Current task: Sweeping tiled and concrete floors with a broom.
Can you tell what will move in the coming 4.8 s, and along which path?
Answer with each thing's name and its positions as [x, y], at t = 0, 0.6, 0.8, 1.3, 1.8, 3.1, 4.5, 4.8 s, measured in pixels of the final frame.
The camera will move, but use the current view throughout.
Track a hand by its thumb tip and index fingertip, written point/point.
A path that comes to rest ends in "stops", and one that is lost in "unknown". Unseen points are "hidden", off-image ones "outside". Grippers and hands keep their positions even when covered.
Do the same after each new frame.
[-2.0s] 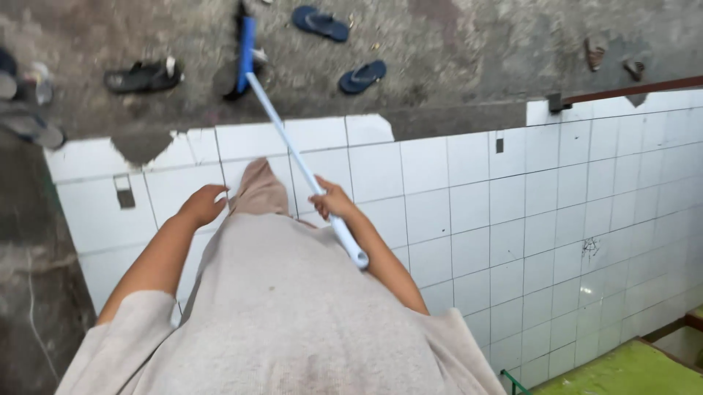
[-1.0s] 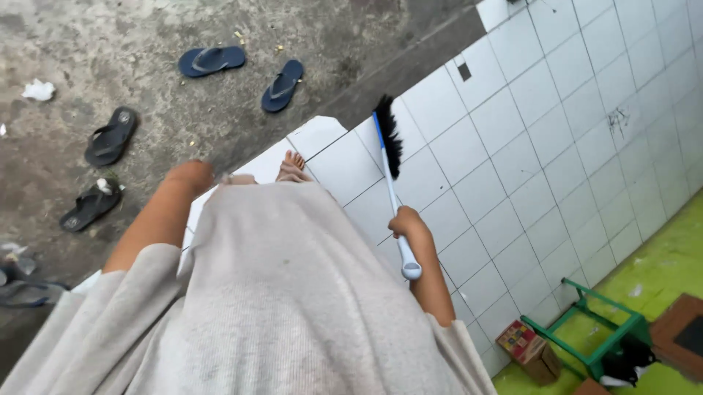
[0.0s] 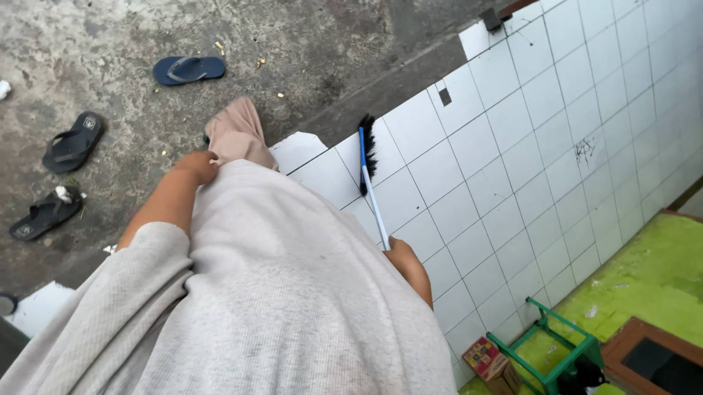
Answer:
blue broom with black bristles: [371, 197] [366, 190] [354, 186] [332, 169] [353, 171] [292, 84] [288, 85] [277, 90]
left hand: [217, 164]/[216, 156] [179, 194]/[177, 185] [188, 193]/[188, 186] [178, 228]/[176, 223] [208, 177]/[208, 169] [193, 224]/[193, 220] [95, 201]/[96, 195] [93, 211]/[92, 202]
right hand: [376, 254]/[391, 236] [375, 240]/[389, 226] [369, 230]/[377, 221] [351, 197]/[357, 203] [380, 210]/[384, 213] [341, 160]/[338, 130] [299, 123]/[306, 123] [292, 129]/[295, 132]

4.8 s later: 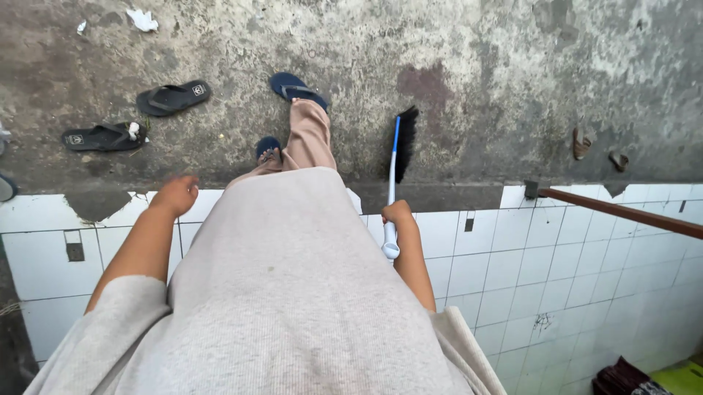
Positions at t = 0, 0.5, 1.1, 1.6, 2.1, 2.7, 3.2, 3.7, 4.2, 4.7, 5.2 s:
blue broom with black bristles: [392, 179] [392, 177] [362, 155] [290, 81] [467, 110] outside outside outside outside outside outside
black flip-flop with white scrap: [104, 137] [104, 137] [104, 137] [104, 137] [104, 137] [104, 137] [104, 137] [104, 137] [104, 137] [104, 137] [82, 122]
left hand: [196, 186]/[196, 176] [190, 204]/[190, 196] [204, 191]/[204, 184] [211, 138]/[211, 131] [255, 86]/[255, 77] [278, 76]/[275, 67] [246, 62]/[241, 56] [202, 23]/[196, 20] [181, 29]/[176, 28] [200, 60]/[195, 65] [237, 21]/[238, 29]
right hand: [385, 213]/[385, 216] [388, 214]/[389, 217] [362, 193]/[364, 195] [342, 170]/[335, 145] [449, 146]/[452, 143] [370, 43]/[358, 38] [423, 12]/outside outside outside outside outside

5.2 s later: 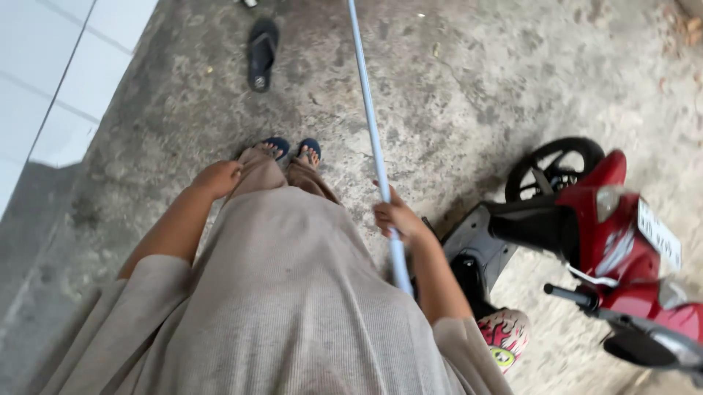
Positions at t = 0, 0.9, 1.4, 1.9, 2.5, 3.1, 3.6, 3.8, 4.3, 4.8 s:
blue broom with black bristles: [368, 104] [293, 2] [184, 157] [307, 49] [247, 202] [310, 109] [202, 105] [91, 148] outside outside
black flip-flop: [261, 54] [261, 54] [261, 54] [261, 54] [261, 54] [252, 44] [213, 95] hidden hidden hidden
left hand: [237, 174]/[237, 169] [195, 253]/[194, 244] [189, 206]/[186, 195] [222, 229]/[222, 226] [220, 226]/[220, 216] [175, 298]/[171, 286] [112, 345]/[107, 337] [99, 325]/[94, 316] outside outside
right hand: [372, 210]/[373, 184] [303, 76]/[309, 66] [276, 203]/[270, 181] [325, 114]/[328, 90] [307, 225]/[294, 203] [326, 155]/[330, 148] [239, 145]/[242, 144] unknown

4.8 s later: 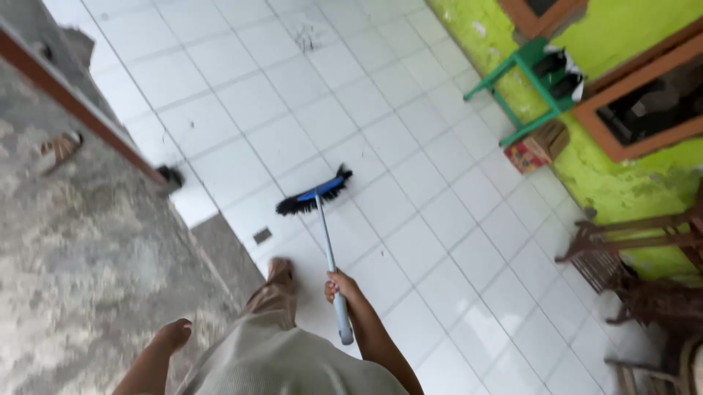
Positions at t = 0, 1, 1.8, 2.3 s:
blue broom with black bristles: [327, 238] [331, 26] outside outside
left hand: [198, 327]/[200, 319] [348, 39]/[354, 36] outside outside
right hand: [327, 274]/[329, 276] [333, 48]/[336, 52] outside outside

